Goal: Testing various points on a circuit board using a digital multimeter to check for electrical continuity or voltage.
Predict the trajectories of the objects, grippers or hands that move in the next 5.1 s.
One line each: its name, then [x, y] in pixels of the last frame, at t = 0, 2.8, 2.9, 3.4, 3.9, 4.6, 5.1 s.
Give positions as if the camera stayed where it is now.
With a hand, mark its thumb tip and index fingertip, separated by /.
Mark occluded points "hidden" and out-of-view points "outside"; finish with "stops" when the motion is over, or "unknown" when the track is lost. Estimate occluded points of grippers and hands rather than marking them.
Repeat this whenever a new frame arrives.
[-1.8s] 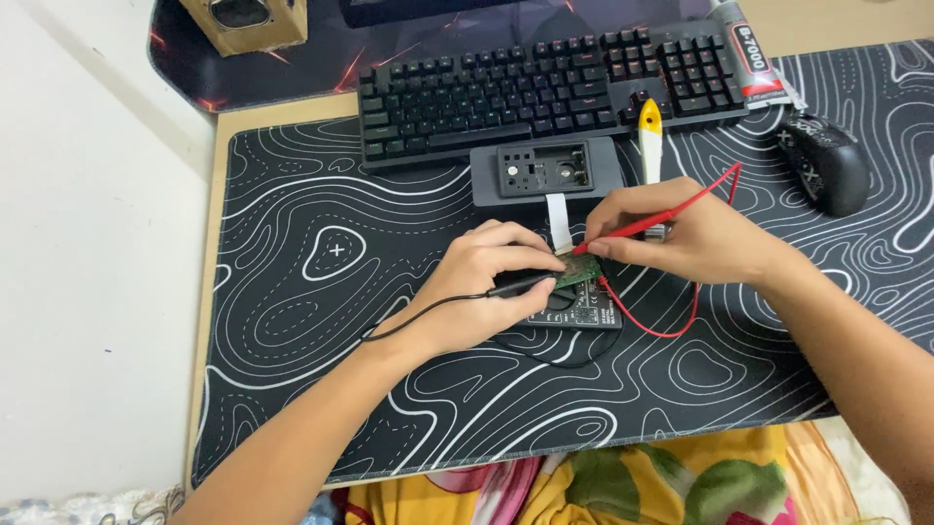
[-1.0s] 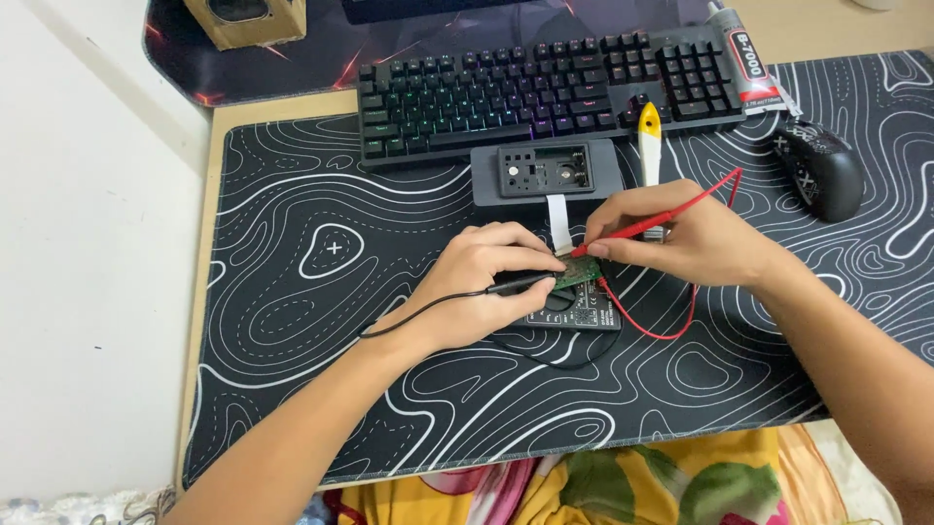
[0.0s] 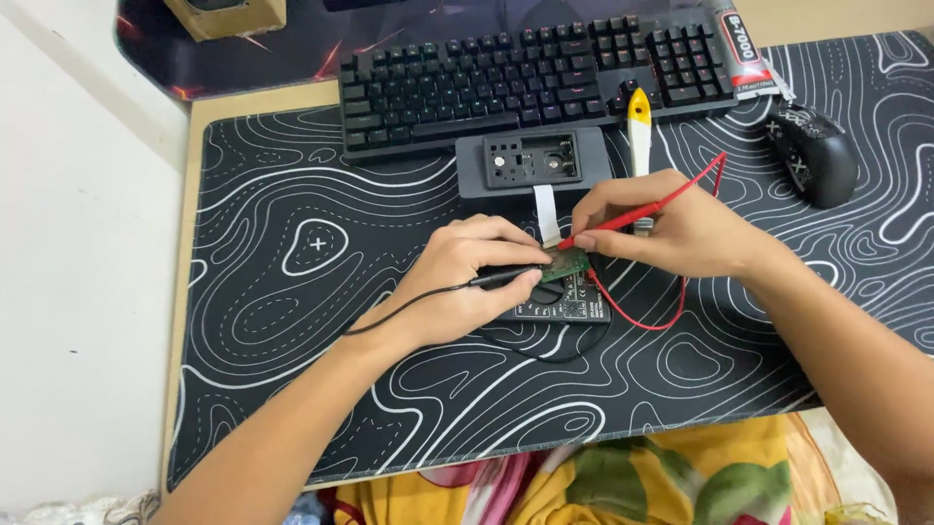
red multimeter probe: [619, 222] hidden hidden [650, 205] [639, 217] [634, 221] [633, 223]
right hand: [581, 244]/[566, 238] [773, 417]/[725, 433] [744, 363]/[696, 388] [604, 215]/[590, 223] [594, 228]/[574, 236] stops

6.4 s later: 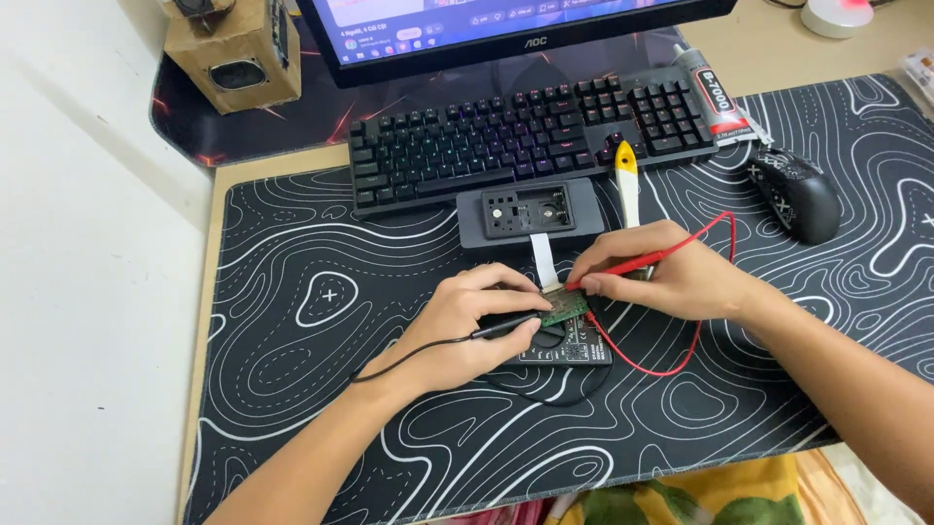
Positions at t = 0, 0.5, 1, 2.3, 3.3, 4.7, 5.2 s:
right hand: [584, 281]/[561, 277] [581, 286]/[561, 278] [579, 290]/[560, 278] [579, 292]/[556, 282] [578, 293]/[557, 282] [575, 294]/[552, 286] [578, 301]/[554, 290]

